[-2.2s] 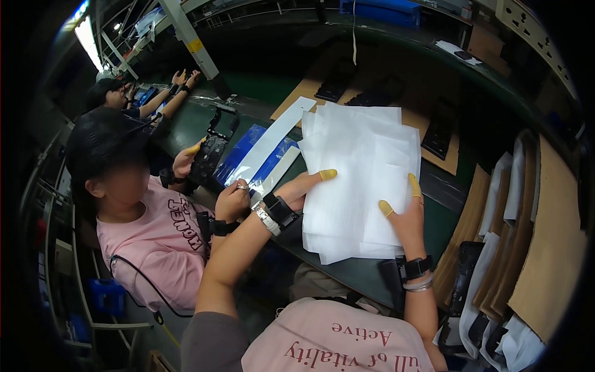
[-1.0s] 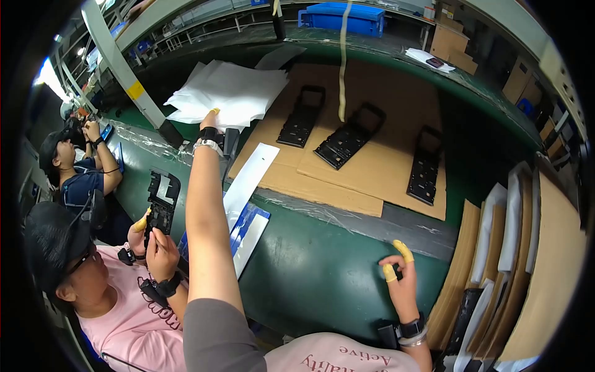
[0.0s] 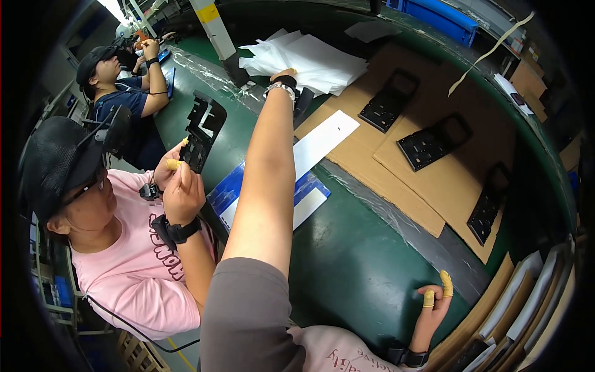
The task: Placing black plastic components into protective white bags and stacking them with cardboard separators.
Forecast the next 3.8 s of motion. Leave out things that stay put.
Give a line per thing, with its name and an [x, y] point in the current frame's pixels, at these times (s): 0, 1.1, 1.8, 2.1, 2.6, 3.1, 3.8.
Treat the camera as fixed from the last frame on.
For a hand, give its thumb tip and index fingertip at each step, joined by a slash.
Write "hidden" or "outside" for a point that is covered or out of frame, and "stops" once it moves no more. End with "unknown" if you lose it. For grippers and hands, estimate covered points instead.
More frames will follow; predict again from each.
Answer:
stack of white bags: [302, 63] [326, 64] hidden hidden hidden hidden hidden
left hand: [288, 75]/[278, 83] [302, 55]/[305, 61] unknown
right hand: [429, 289]/[442, 272] [415, 281]/[428, 265] [345, 331]/[359, 315] outside/[366, 368] outside outside unknown

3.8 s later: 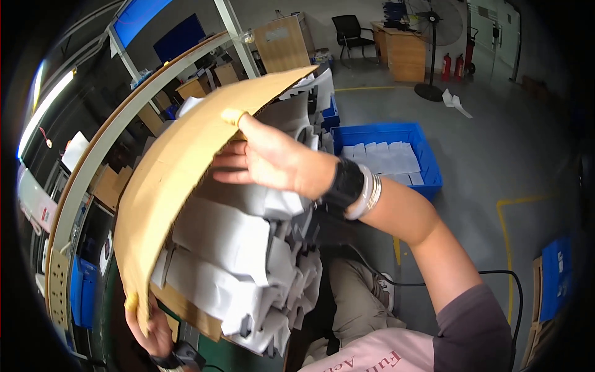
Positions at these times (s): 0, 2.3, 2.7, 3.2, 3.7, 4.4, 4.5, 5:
large cardboard separator sheet: [177, 158] [350, 92] [334, 92] hidden hidden hidden hidden hidden
left hand: [128, 300]/[132, 277] [216, 171]/[200, 179] [227, 252]/[210, 259] [242, 314]/[219, 312] [218, 288]/[209, 286] [220, 351]/[208, 351] [211, 357]/[197, 355] [179, 314]/[156, 287]
right hand: [231, 111]/[213, 134] [346, 94]/[348, 95] [342, 88]/[342, 85] [375, 127]/[373, 132] [339, 195]/[303, 223] [235, 219]/[214, 248] [231, 262]/[216, 275] [290, 329]/[256, 328]

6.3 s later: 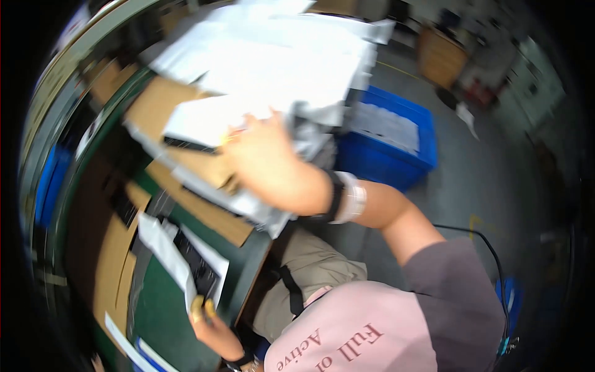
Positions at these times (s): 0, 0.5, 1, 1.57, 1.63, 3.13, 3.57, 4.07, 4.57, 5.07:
black plastic housing: [193, 260] [186, 265] [178, 266] [134, 305] [130, 308] [101, 266] stops
white protective bag: [172, 256] [164, 275] [157, 266] [157, 266] [157, 266] [157, 266] [157, 266] [157, 266] [157, 266] hidden
black plastic housing: [193, 145] [193, 145] [193, 145] [193, 145] [193, 145] [193, 145] [252, 163] [172, 292] [172, 273] [168, 303]
white protective bag: [214, 119] [214, 119] [214, 119] [214, 119] [214, 119] [214, 119] [209, 149] [187, 278] [167, 289] [179, 272]
left hand: [207, 303]/[198, 299] [206, 313]/[182, 308] [222, 298]/[181, 282] [161, 344]/[172, 312] [157, 349]/[165, 309] [142, 194]/[129, 157] [166, 186]/[169, 152] [175, 294]/[179, 293] [207, 296]/[172, 285] [173, 325]/[169, 325]
right hand: [237, 157]/[236, 153] [231, 283]/[218, 272] [235, 283]/[216, 270] [235, 284]/[218, 276] [234, 284]/[218, 276] [238, 286]/[223, 279] [233, 287]/[218, 279] [227, 282]/[213, 269] [226, 267]/[205, 257] [230, 278]/[215, 268]

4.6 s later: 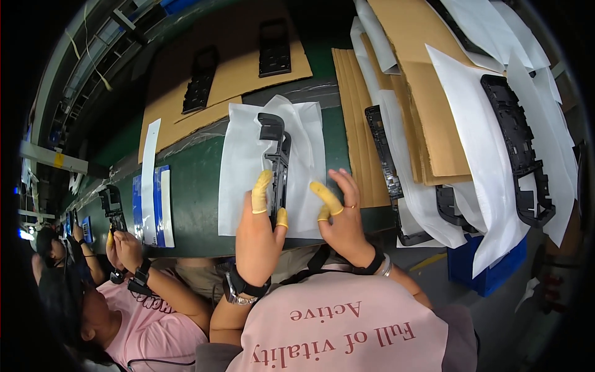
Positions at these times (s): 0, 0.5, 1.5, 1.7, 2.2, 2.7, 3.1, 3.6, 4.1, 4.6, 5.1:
black plastic housing: [276, 167] [235, 179] [213, 175] [219, 169] [227, 145] [200, 124] hidden hidden hidden hidden hidden
white protective bag: [253, 172] [280, 168] stops
black plastic housing: [517, 149] [517, 149] [517, 149] [517, 149] [517, 149] [517, 149] [517, 149] [517, 149] [517, 149] [512, 159] [489, 162]
left hand: [282, 214]/[263, 176] [216, 199]/[213, 193] [211, 211]/[195, 192] [201, 192]/[199, 170] [191, 164]/[211, 143] [190, 149]/[195, 138] [245, 74]/[238, 47] [487, 128]/[513, 122] [505, 136]/[531, 124] [492, 170]/[529, 140] [471, 150]/[494, 117]
right hand: [324, 207]/[318, 182] [312, 214]/[310, 193] [312, 214]/[311, 188] [311, 214]/[310, 189] [311, 211]/[311, 185] [309, 215]/[309, 189] [300, 215]/[301, 188] [294, 211]/[297, 186] stops

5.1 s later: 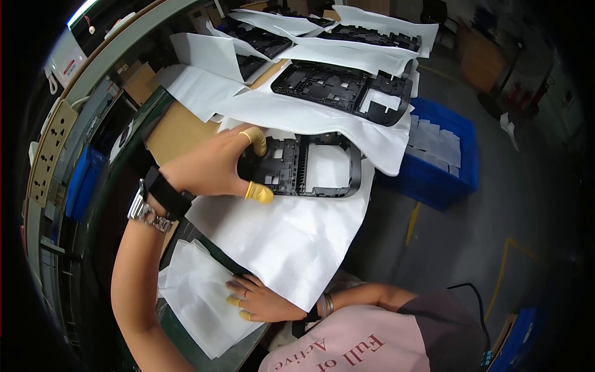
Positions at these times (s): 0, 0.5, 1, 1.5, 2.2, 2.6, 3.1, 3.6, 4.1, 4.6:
black plastic housing: [296, 166] [293, 167] [141, 276] [184, 297] [202, 308] [191, 308] [155, 351] [129, 345] [159, 307] [123, 280]
white protective bag: [288, 228] [291, 234] [177, 290] [193, 283] [201, 295] stops
left hand: [262, 186]/[260, 138] [255, 178]/[247, 141] [186, 304]/[181, 298] [226, 309]/[209, 297] [220, 328]/[206, 325] [229, 326]/[196, 319] [185, 368]/[196, 340] [135, 356]/[145, 316] [205, 324]/[169, 309] [134, 289]/[124, 287]
right hand: [242, 313]/[230, 299] [245, 313]/[232, 298] [247, 309]/[237, 294] [235, 324]/[216, 305] [256, 298]/[239, 289] [254, 300]/[241, 291] [256, 297]/[241, 289] [252, 299]/[238, 291] [255, 302]/[242, 294] [249, 320]/[236, 309]

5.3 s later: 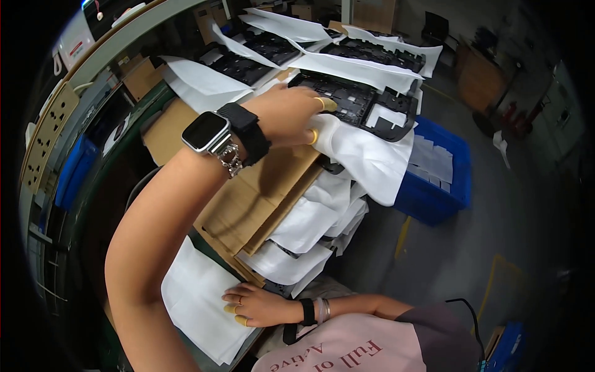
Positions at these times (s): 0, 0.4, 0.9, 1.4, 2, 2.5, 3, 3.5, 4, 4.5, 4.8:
black plastic housing: [351, 102] [345, 111] [322, 118] [254, 135] [180, 292] [225, 306] [198, 314] [203, 314] [199, 320] [179, 332] [172, 337]
white protective bag: [363, 153] [358, 146] [327, 156] [269, 207] [200, 307] [186, 317] [166, 319] [169, 323] stops
left hand: [300, 130]/[328, 102] [297, 143]/[306, 126] [290, 169]/[280, 118] [249, 203]/[224, 178] [210, 324]/[178, 302] [237, 325]/[202, 309] [190, 321]/[204, 305] [198, 325]/[205, 305] [193, 334]/[197, 319] [181, 353]/[172, 333] [176, 360]/[169, 338]
right hand: [239, 319]/[230, 310] [239, 319]/[232, 310] [243, 317]/[239, 311] [244, 314]/[234, 305] [243, 315]/[228, 294] [243, 315]/[227, 295] [242, 311]/[225, 291] [230, 304]/[216, 284] [241, 292]/[225, 289] [244, 293]/[221, 287] [263, 313]/[254, 304]

